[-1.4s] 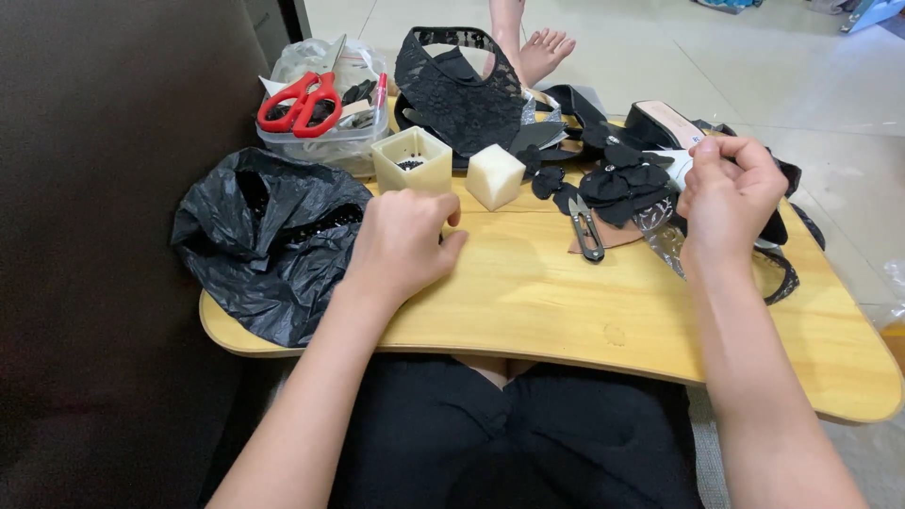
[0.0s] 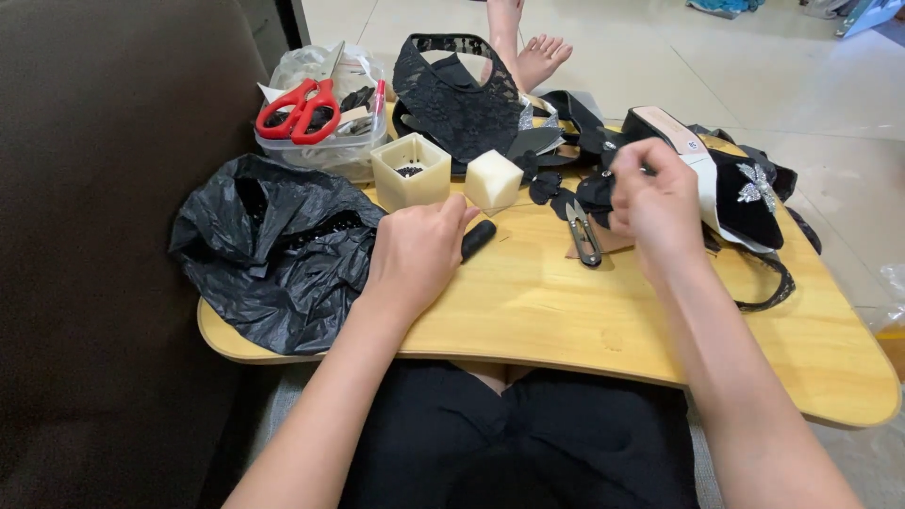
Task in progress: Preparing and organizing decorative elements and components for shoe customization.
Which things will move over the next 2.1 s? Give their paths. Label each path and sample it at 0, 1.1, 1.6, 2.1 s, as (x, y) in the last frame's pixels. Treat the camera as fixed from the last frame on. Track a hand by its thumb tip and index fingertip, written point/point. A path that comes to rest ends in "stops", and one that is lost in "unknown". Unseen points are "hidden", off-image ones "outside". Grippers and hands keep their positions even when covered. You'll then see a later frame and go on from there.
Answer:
strand of black thread: (544, 198) (503, 191) (552, 213) (573, 182)
left hand: (471, 206)/(451, 228) (447, 179)/(449, 214) (544, 220)/(555, 246) (543, 170)/(552, 165)
right hand: (625, 150)/(616, 163) (555, 146)/(552, 159) (566, 145)/(556, 159) (591, 156)/(580, 168)

